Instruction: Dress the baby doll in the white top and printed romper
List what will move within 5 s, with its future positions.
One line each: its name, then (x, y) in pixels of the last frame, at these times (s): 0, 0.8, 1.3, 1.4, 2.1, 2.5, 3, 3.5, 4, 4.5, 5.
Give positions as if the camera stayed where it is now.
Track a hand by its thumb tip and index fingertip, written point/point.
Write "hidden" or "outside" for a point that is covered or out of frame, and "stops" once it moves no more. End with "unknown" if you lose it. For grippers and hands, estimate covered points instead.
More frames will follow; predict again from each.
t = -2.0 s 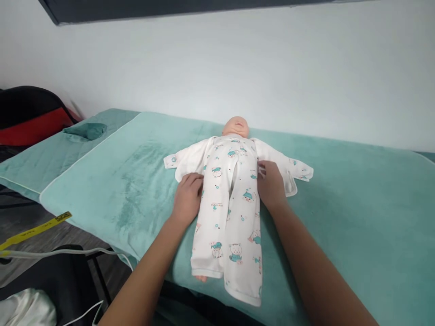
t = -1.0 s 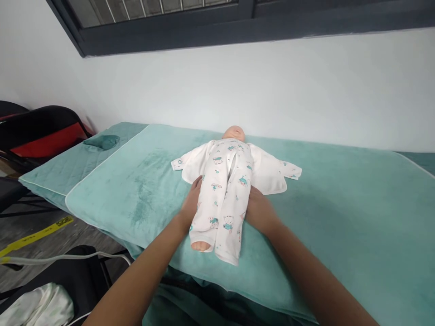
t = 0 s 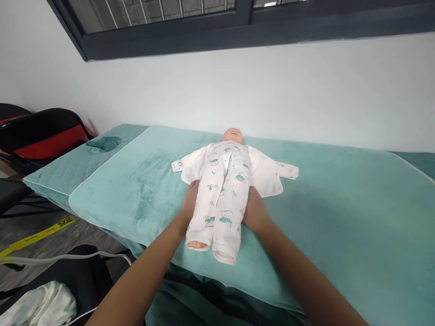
white buttoned baby top: (230, 161) (229, 165) (229, 167) (229, 167) (225, 165) (222, 167) (224, 167) stops
printed romper: (222, 193) (221, 201) (221, 201) (221, 201) (221, 201) (221, 201) (221, 201) (221, 201) (221, 201) (221, 201) (222, 206)
left hand: (210, 191)/(211, 192) (200, 188)/(201, 196) (185, 185)/(190, 182) (184, 184)/(187, 177) (189, 172)/(185, 166) (181, 171)/(186, 166) (218, 176)/(229, 174) (198, 194)/(206, 185) (196, 201)/(198, 201) (193, 208)/(197, 210) (200, 262)/(206, 259)
right hand: (232, 202)/(230, 200) (256, 210)/(245, 212) (279, 192)/(281, 184) (279, 188)/(285, 184) (231, 176)/(227, 174) (236, 197)/(241, 185) (251, 195)/(250, 191) (250, 206)/(246, 208) (252, 205)/(248, 210) (253, 205)/(249, 206) (228, 265)/(232, 269)

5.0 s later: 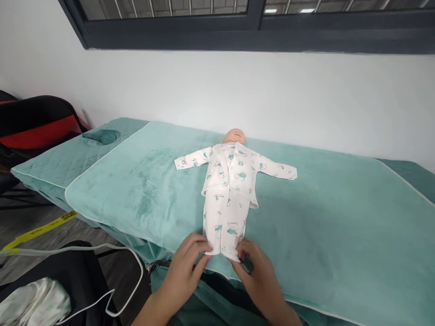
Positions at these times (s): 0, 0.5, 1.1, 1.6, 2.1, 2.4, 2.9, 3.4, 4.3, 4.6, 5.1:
left hand: (209, 255)/(215, 252) (202, 188)/(204, 194) (224, 126)/(226, 124) (233, 148)/(224, 156) (232, 139)/(231, 144) (234, 138)/(234, 141) (234, 139)/(233, 139) (234, 137)/(232, 142) (231, 143)/(229, 138) (231, 143)/(231, 137) (231, 142)/(234, 138)
right hand: (234, 258)/(239, 262) (251, 203)/(252, 207) (241, 145)/(243, 148) (241, 140)/(242, 143) (240, 138)/(240, 141) (238, 138)/(237, 141) (238, 139)/(236, 140) (234, 141)/(233, 142) (232, 143)/(235, 141) (232, 143)/(235, 141) (237, 143)/(234, 141)

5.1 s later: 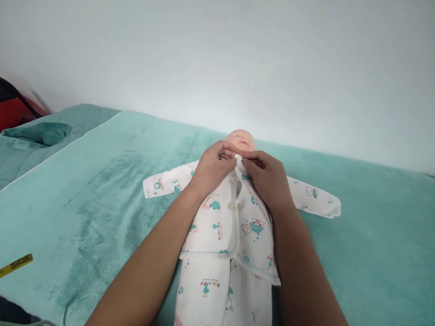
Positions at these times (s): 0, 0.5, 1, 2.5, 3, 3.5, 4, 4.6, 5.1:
left hand: (234, 161)/(239, 153) (233, 163)/(238, 155) (232, 161)/(240, 159) (236, 159)/(242, 164) (237, 158)/(243, 162) (234, 156)/(234, 165) (238, 158)/(238, 162) (235, 158)/(236, 164) (234, 156)/(237, 160)
right hand: (245, 162)/(239, 157) (246, 163)/(238, 158) (245, 164)/(239, 155) (248, 160)/(243, 159) (251, 162)/(243, 159) (247, 163)/(245, 172) (243, 162)/(239, 170) (244, 164)/(241, 168) (244, 164)/(239, 165)

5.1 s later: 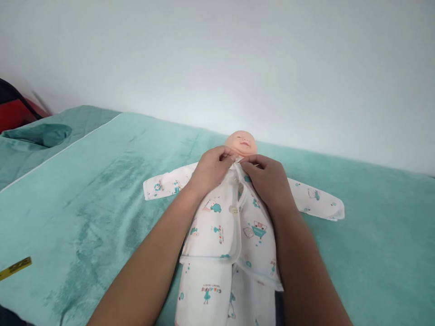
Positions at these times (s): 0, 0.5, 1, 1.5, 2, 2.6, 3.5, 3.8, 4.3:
left hand: (235, 158)/(238, 162) (232, 160)/(242, 158) (228, 159)/(243, 159) (228, 159)/(242, 160) (228, 159)/(244, 160) (223, 160)/(236, 168) stops
right hand: (246, 166)/(240, 167) (251, 166)/(239, 166) (256, 165)/(247, 163) (254, 165)/(241, 167) (254, 165)/(241, 164) (255, 164)/(242, 159) (255, 165)/(242, 159) (255, 165)/(242, 160) (255, 165)/(244, 168)

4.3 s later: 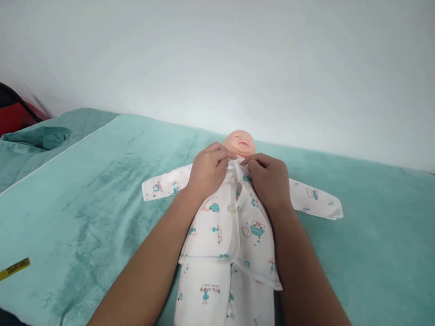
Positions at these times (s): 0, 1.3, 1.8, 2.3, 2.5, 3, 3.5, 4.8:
left hand: (222, 159)/(238, 161) (226, 176)/(233, 181) (235, 181)/(234, 187) (236, 187)/(237, 188) (236, 187)/(234, 190) (239, 184)/(239, 185) (238, 187)/(239, 180) (233, 187)/(234, 192)
right hand: (253, 165)/(242, 167) (238, 189)/(260, 202) (244, 187)/(247, 193) (243, 187)/(244, 189) (242, 188)/(243, 188) (242, 188)/(243, 187) (238, 193)/(238, 183) (243, 186)/(240, 185)

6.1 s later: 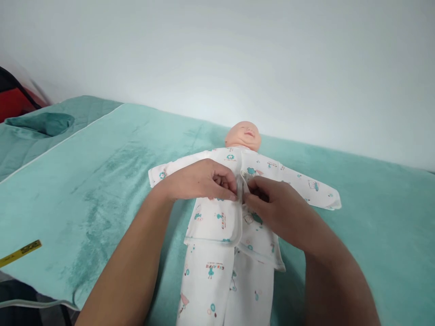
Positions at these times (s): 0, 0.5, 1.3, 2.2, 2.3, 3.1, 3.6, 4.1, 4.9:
left hand: (238, 198)/(234, 198) (239, 202)/(234, 202) (235, 202)/(233, 201) (242, 209)/(242, 209) (244, 209)/(242, 208) (242, 203)/(236, 201) (245, 201)/(238, 199) (243, 202)/(238, 198) (234, 200)/(233, 195)
right hand: (250, 198)/(263, 207) (242, 196)/(249, 211) (242, 212)/(248, 222) (248, 201)/(256, 217) (246, 201)/(254, 218) (243, 200)/(250, 216) (245, 188)/(248, 216) (243, 208)/(244, 210) (239, 204)/(247, 208)

